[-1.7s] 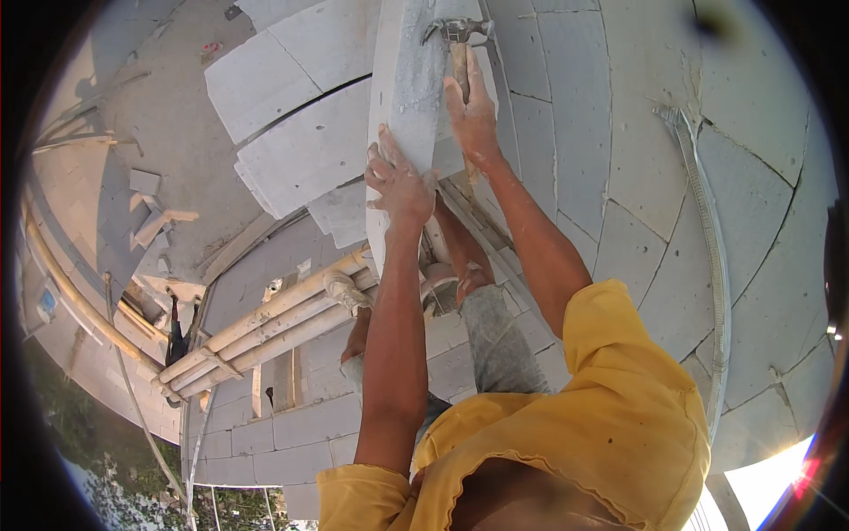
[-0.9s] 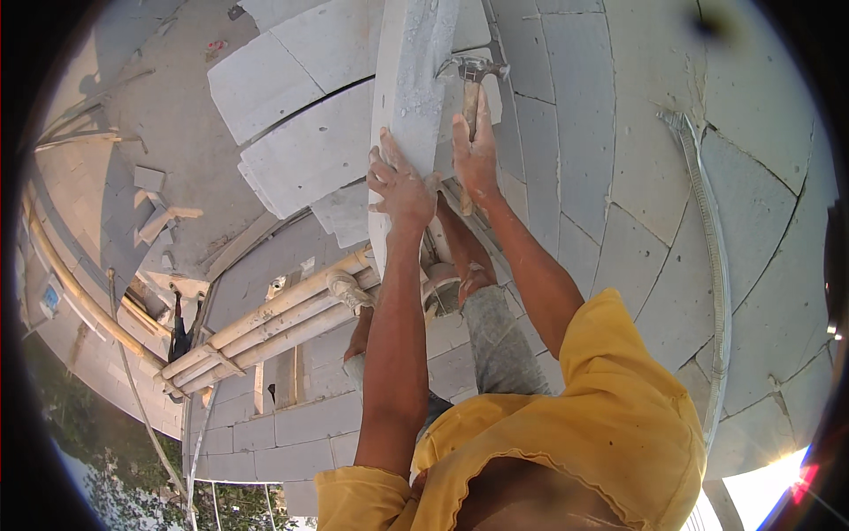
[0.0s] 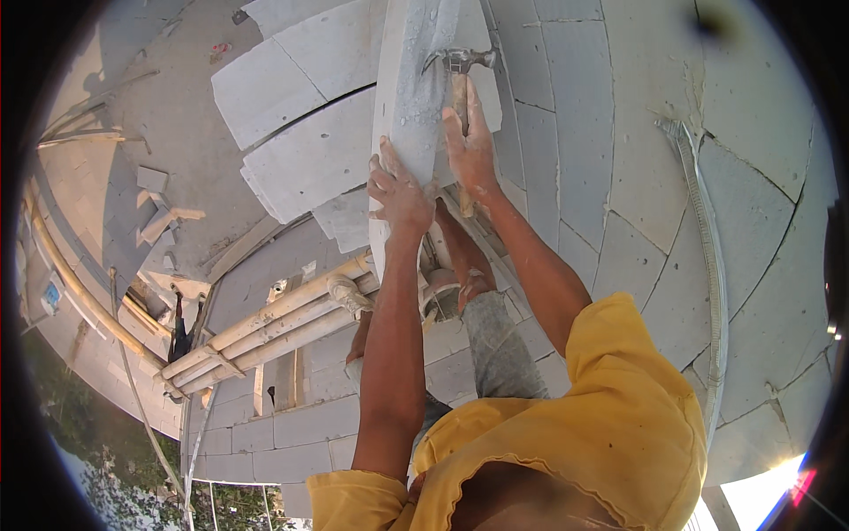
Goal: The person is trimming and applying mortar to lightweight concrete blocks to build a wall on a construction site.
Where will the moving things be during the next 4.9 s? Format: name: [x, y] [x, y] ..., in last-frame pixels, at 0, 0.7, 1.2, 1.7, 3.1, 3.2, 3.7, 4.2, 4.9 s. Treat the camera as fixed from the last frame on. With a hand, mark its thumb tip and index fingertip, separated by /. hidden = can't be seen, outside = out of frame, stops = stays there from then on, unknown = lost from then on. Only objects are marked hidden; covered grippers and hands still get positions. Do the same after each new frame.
claw hammer with wooden handle: [460, 109] [448, 128] [462, 116] [452, 108] [462, 121] [463, 144] [465, 163] [464, 223] [431, 243]
long grooved concrete block: [410, 117] [410, 123] [421, 112] [413, 116] [412, 119] [418, 118] [418, 113] [415, 134] [401, 177]
left hand: [434, 184]/[381, 139] [433, 181]/[383, 140] [444, 175]/[388, 133] [439, 184]/[386, 138] [440, 177]/[383, 132] [442, 179]/[384, 134] [440, 177]/[389, 138] [343, 238]/[359, 241] [364, 306]/[385, 291]
right hand: [448, 102]/[470, 74] [442, 118]/[469, 85] [442, 122]/[471, 90] [442, 111]/[469, 74] [448, 130]/[474, 94] [450, 145]/[475, 109] [460, 165]/[480, 135] [470, 186]/[459, 184] [396, 252]/[435, 224]

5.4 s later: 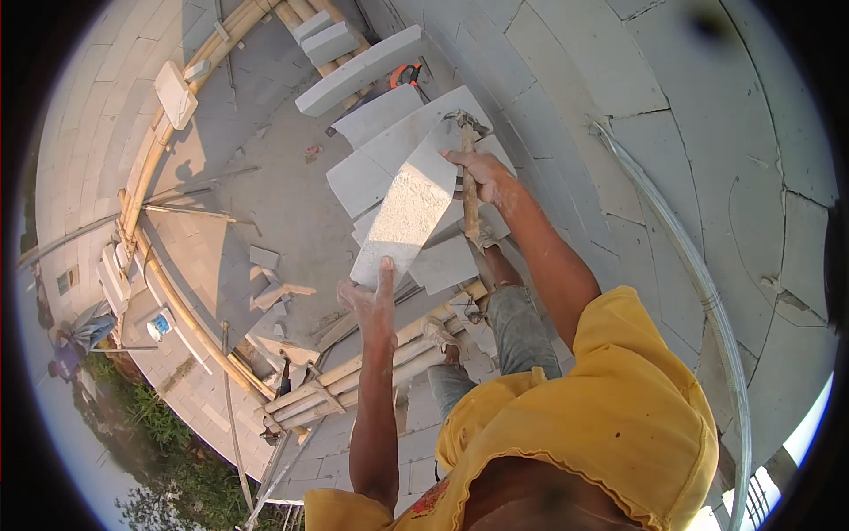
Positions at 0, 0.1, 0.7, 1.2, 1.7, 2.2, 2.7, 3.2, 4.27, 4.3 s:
claw hammer with wooden handle: [470, 175] [475, 152] [467, 185] [469, 222] [489, 143] [473, 145] [461, 111] [471, 114] [456, 144] [457, 144]
long grooved concrete block: [414, 199] [413, 179] [427, 182] [417, 222] [409, 230] [411, 245] [415, 213] [426, 198] stops
left hand: [385, 259]/[352, 267] [387, 226]/[330, 227] [425, 261]/[368, 220] [413, 323]/[355, 306] [378, 345]/[348, 327] [382, 346]/[355, 340] [408, 308]/[391, 302] [423, 289]/[382, 263] [425, 253]/[389, 238] [426, 255]/[391, 239]
right hand: [445, 150]/[447, 155] [449, 135]/[452, 140] [456, 165]/[458, 168] [463, 211]/[464, 217] [478, 138]/[486, 125] [457, 137]/[459, 140] [445, 98]/[449, 90] [465, 128]/[479, 118] [456, 153]/[466, 158] [458, 154]/[467, 160]

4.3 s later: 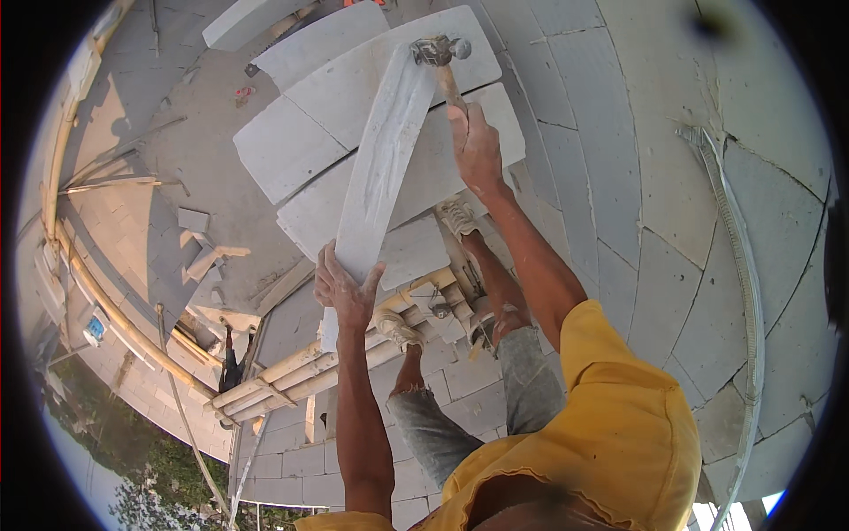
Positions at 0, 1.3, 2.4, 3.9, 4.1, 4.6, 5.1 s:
claw hammer with wooden handle: [452, 93] [485, 66] [465, 79] [436, 92] [422, 97] [453, 100] [436, 123]
right hand: [454, 112]/[466, 121] [467, 56]/[456, 82] [447, 77]/[450, 97] [425, 85]/[426, 102] [408, 96]/[420, 112] [437, 104]/[448, 118] [418, 124]/[435, 138]

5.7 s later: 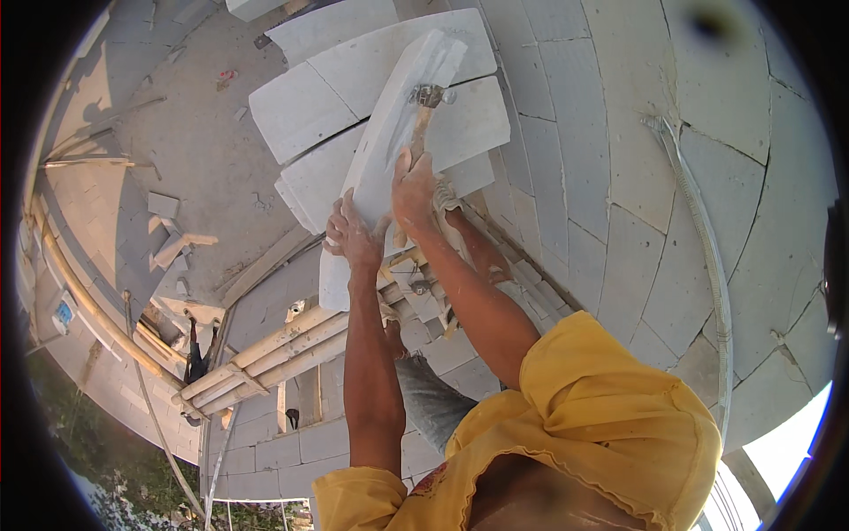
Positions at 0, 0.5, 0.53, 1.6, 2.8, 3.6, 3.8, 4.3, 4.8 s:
claw hammer with wooden handle: [417, 143] [417, 137] [415, 139] [437, 144] [417, 157] [421, 140] [413, 156] [433, 135] [438, 152]
right hand: [405, 148]/[414, 158] [414, 125]/[404, 143] [414, 125]/[404, 143] [441, 131]/[424, 142] [411, 151]/[409, 161] [414, 133]/[406, 145] [405, 154]/[404, 165] [425, 133]/[418, 149] [422, 162]/[428, 173]

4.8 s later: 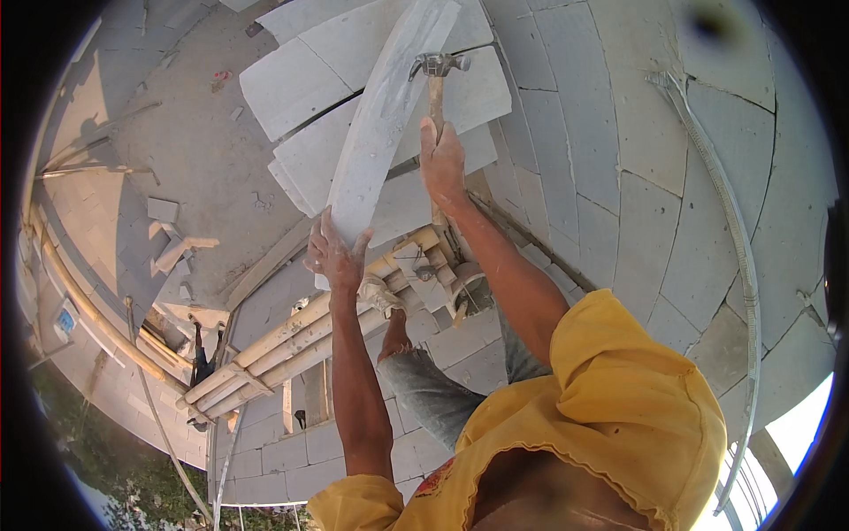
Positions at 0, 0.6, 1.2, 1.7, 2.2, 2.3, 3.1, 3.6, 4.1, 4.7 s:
claw hammer with wooden handle: [436, 117] [423, 134] [471, 90] [523, 198] [548, 242] [541, 231] [545, 271] [536, 256] [418, 231] [353, 149]
long grooved concrete block: [375, 130] [380, 127] [386, 126] [377, 125] [372, 136] [368, 111] [436, 48] [442, 51] [464, 81] [464, 81]
left hand: [371, 234]/[326, 210] [374, 233]/[329, 209] [379, 257]/[331, 227] [356, 284]/[320, 249] [306, 325]/[303, 166] [344, 209]/[370, 71] [535, 118]/outside [529, 170]/outside [415, 436]/[398, 438] [439, 399]/[425, 393]
right hand: [420, 127]/[427, 141] [419, 142]/[428, 152] [463, 98]/[476, 95] [518, 207]/[527, 202] [540, 253]/[546, 248] [537, 249]/[543, 243] [535, 288]/[541, 282] [531, 274]/[533, 261] [429, 246]/[404, 219] [494, 259]/[482, 242]

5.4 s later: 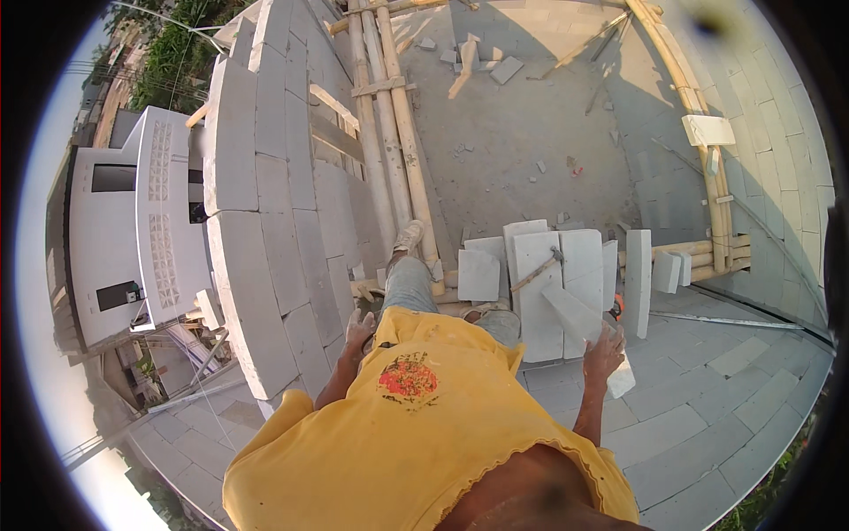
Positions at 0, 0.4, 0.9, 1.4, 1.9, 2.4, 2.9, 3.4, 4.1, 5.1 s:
mortar bucket: [369, 311] [369, 311] [369, 311] [369, 311] [369, 311] [369, 311] [369, 311] [369, 311] [373, 319] [341, 376]
trowel with wooden handle: [370, 305] [370, 305] [370, 305] [370, 305] [370, 305] [370, 305] [370, 305] [370, 305] [374, 309] [322, 360]
left hand: [363, 319]/[353, 313] [221, 287]/[200, 286] [252, 301]/[232, 303] [253, 287]/[237, 291] [253, 282]/[235, 293] [376, 229]/[399, 218] [380, 281]/[399, 291] [366, 299]/[371, 313] [370, 311]/[374, 332] [339, 390]/[350, 378]
right hand: [588, 342]/[605, 320] [599, 340]/[614, 319] [457, 241]/[464, 213] [364, 155]/[369, 151] [339, 116]/[342, 120] [317, 156]/[318, 161] [320, 188]/[318, 195] [322, 155]/[320, 160] [336, 175]/[332, 184] [311, 336]/[336, 326]

